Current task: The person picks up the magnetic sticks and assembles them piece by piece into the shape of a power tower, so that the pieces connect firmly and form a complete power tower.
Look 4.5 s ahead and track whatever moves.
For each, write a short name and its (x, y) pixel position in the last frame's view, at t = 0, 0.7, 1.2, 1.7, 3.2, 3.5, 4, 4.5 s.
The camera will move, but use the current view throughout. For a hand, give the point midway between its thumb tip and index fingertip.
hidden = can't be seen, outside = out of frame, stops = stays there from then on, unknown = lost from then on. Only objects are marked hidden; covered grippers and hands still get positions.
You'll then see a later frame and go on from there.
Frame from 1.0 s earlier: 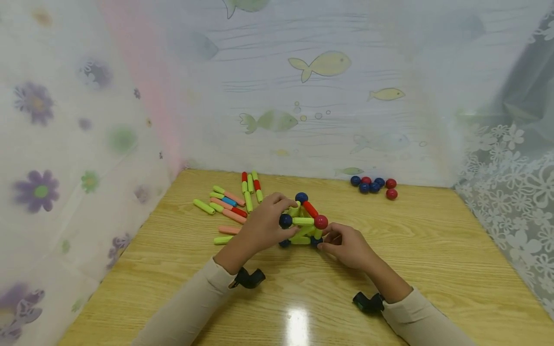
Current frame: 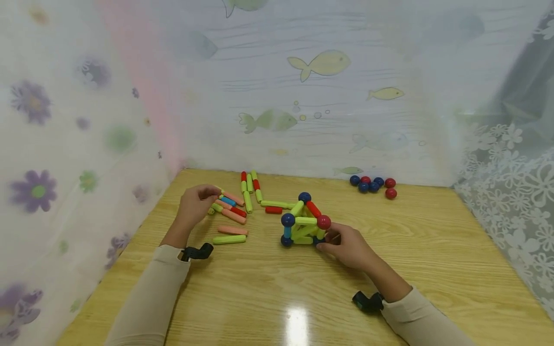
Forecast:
short lime-green stick: (217, 207) (214, 210) (214, 211) (215, 201) (286, 207) stops
long orange stick: (234, 216) (233, 216) (235, 211) (234, 208) (225, 223) stops
left hand: (219, 196) (215, 212) (218, 210) (217, 200) (290, 216) stops
right hand: (317, 241) (318, 242) (317, 242) (318, 242) (316, 242) (317, 243) (321, 239) (386, 189)

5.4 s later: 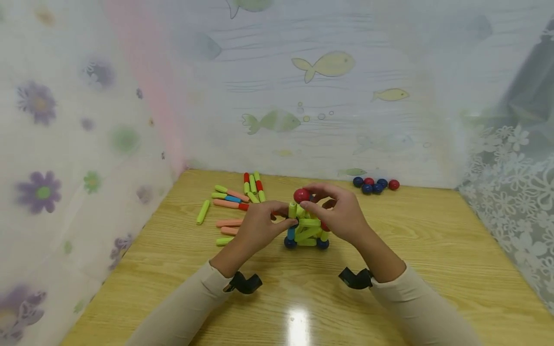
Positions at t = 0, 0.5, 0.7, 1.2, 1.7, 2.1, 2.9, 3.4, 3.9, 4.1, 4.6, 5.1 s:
magnetic stick-and-ball tower: (307, 227) (308, 226) (307, 225) (314, 226) stops
short lime-green stick: (293, 210) (293, 211) (292, 211) (301, 202) (307, 196) stops
red magnetic ball: (301, 196) (294, 198) (294, 196) (303, 188) (309, 182) stops
short red stick: (277, 212) (277, 212) (277, 212) (277, 212) (278, 210) (278, 208) (312, 222) stops
blue magnetic ball: (377, 188) (377, 188) (377, 188) (377, 188) (377, 188) (377, 188) (377, 188) (377, 188) (380, 192) (383, 198) (351, 186) (317, 210)
left hand: (293, 218) (292, 220) (293, 218) (257, 196) (270, 206) (274, 209) (312, 226) stops
right hand: (302, 196) (310, 196) (315, 203) (331, 212) (336, 214) (336, 220) (336, 220) (358, 198) (376, 193) (379, 198) (348, 185) (315, 211)

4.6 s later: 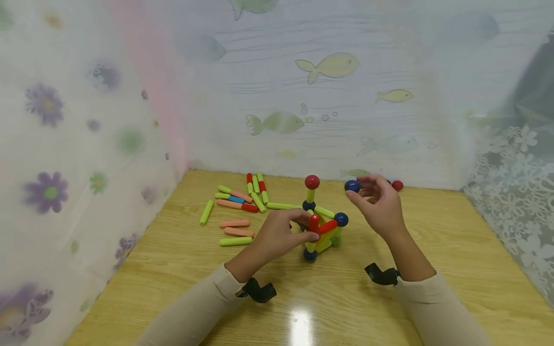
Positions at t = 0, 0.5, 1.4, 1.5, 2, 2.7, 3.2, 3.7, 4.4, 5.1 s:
short lime-green stick: (311, 195) (311, 195) (324, 193) (329, 195) (330, 201) stops
red magnetic ball: (312, 182) (312, 182) (327, 179) (331, 182) (333, 188) stops
short red stick: (314, 223) (314, 223) (302, 210) (299, 206) (295, 203) (297, 199) stops
blue magnetic ball: (352, 186) (316, 210) (303, 197) (301, 193) (296, 189) stops
short red stick: (249, 208) (249, 208) (249, 208) (249, 208) (250, 210) (296, 207) (320, 229) stops
blue magnetic ball: (371, 191) (371, 191) (371, 191) (371, 191) (371, 191) (371, 191) (371, 191) (371, 192) (364, 185) (317, 214)
left hand: (315, 229) (315, 229) (279, 208) (258, 202) (248, 206) (288, 207) (314, 229) stops
right hand: (350, 185) (316, 211) (330, 231) (323, 236) (314, 240) (314, 239) (331, 232) (367, 193) (359, 182) (321, 214)

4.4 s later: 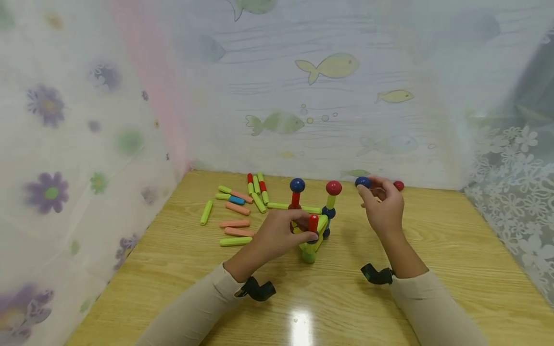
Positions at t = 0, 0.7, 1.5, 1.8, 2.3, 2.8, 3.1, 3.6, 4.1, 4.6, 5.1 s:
short lime-green stick: (332, 201) (333, 202) (335, 203) (337, 208) (336, 210) (335, 210) (337, 211) (336, 211) (337, 211) (336, 212) (329, 215)
red magnetic ball: (333, 187) (333, 188) (338, 189) (342, 194) (339, 197) (340, 197) (341, 197) (340, 197) (341, 197) (339, 199) (334, 198)
short red stick: (296, 198) (296, 198) (302, 191) (314, 187) (315, 187) (315, 187) (316, 188) (316, 188) (316, 188) (316, 189) (325, 191)
blue magnetic ball: (297, 185) (297, 185) (305, 178) (316, 174) (318, 174) (318, 175) (318, 175) (318, 175) (318, 175) (318, 175) (327, 178)
short red stick: (313, 224) (312, 226) (306, 218) (301, 209) (298, 208) (299, 209) hidden hidden hidden hidden (295, 196)
blue magnetic ball: (363, 184) (315, 211) (308, 204) (302, 196) (299, 195) (300, 195) (301, 195) (301, 196) (300, 195) (299, 195) (295, 186)
long lime-green stick: (206, 212) (206, 212) (206, 212) (206, 212) (205, 215) (244, 179) (312, 210) (322, 212) (325, 210) (323, 208) (317, 204)
left hand: (314, 230) (314, 230) (307, 224) (287, 209) (209, 202) (243, 184) (305, 214) (315, 216) (318, 209) (314, 210) (311, 211)
right hand: (358, 181) (319, 212) (328, 213) (331, 221) (328, 224) (329, 224) (331, 226) (330, 226) (331, 226) (330, 226) (323, 235)

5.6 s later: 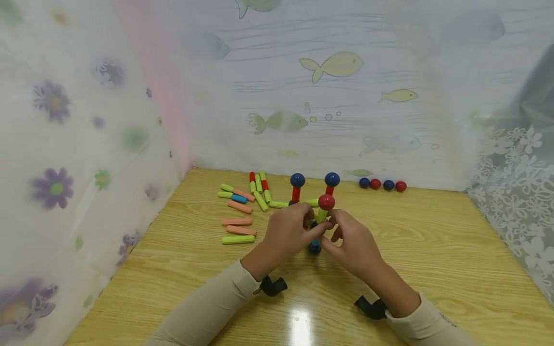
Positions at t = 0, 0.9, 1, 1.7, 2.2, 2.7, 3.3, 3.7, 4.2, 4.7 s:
magnetic stick-and-ball tower: (315, 211) (327, 216) (327, 216) (327, 215) (326, 214) (324, 216) (326, 215) (325, 214) stops
short lime-green stick: (322, 215) (315, 210) (313, 208) (313, 207) (311, 206) (309, 203) (306, 200) stops
red magnetic ball: (326, 202) (317, 196) (315, 195) (315, 194) (313, 192) (309, 192) (307, 190) (306, 188) stops
short red stick: (296, 194) (349, 207) (349, 207) (349, 207) (348, 208) (344, 209) (343, 209) stops
blue magnetic ball: (298, 180) (352, 193) (353, 193) (353, 194) (351, 193) (348, 194) (346, 194) (345, 198) stops
long lime-green stick: (312, 203) hidden hidden hidden hidden hidden (320, 194) stops
long orange stick: (240, 207) (240, 207) (240, 207) (244, 208) (259, 195) (320, 207) (329, 210) (328, 204) (322, 206) (321, 203)
left hand: (317, 225) (312, 217) (312, 216) (247, 199) (260, 193) (316, 210) (326, 212) (324, 206) (299, 215) (301, 210)
right hand: (319, 229) (336, 210) (336, 211) (336, 211) (335, 212) stops

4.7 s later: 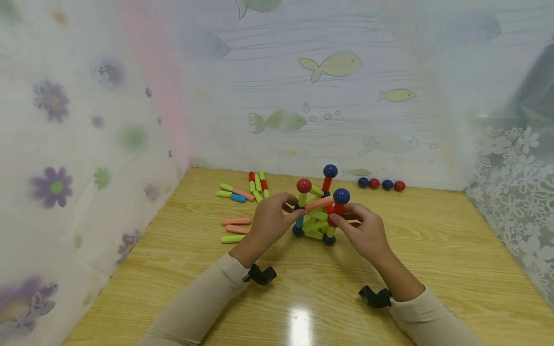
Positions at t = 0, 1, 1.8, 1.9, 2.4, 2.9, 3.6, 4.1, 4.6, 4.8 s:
short lime-green stick: (302, 199) (320, 182) (320, 183) (320, 182) (319, 183) hidden hidden hidden hidden hidden
red magnetic ball: (304, 185) (322, 170) stops
short red stick: (327, 184) (307, 205) (307, 204) (307, 204) (304, 201) stops
blue magnetic ball: (330, 171) (309, 191) (309, 192) (309, 192) (309, 192) (302, 189) stops
long lime-green stick: (316, 191) (330, 192) (330, 192) (330, 192) (331, 192) (328, 189) stops
long orange stick: (236, 221) (236, 221) (251, 211) (262, 207) (323, 214) (323, 206) (321, 205) stops
long orange stick: (319, 203) hidden hidden hidden hidden (315, 192) stops
left hand: (300, 209) (296, 211) (254, 209) (265, 205) (318, 216) (308, 213) (298, 213) (253, 200) (237, 231) (237, 229)

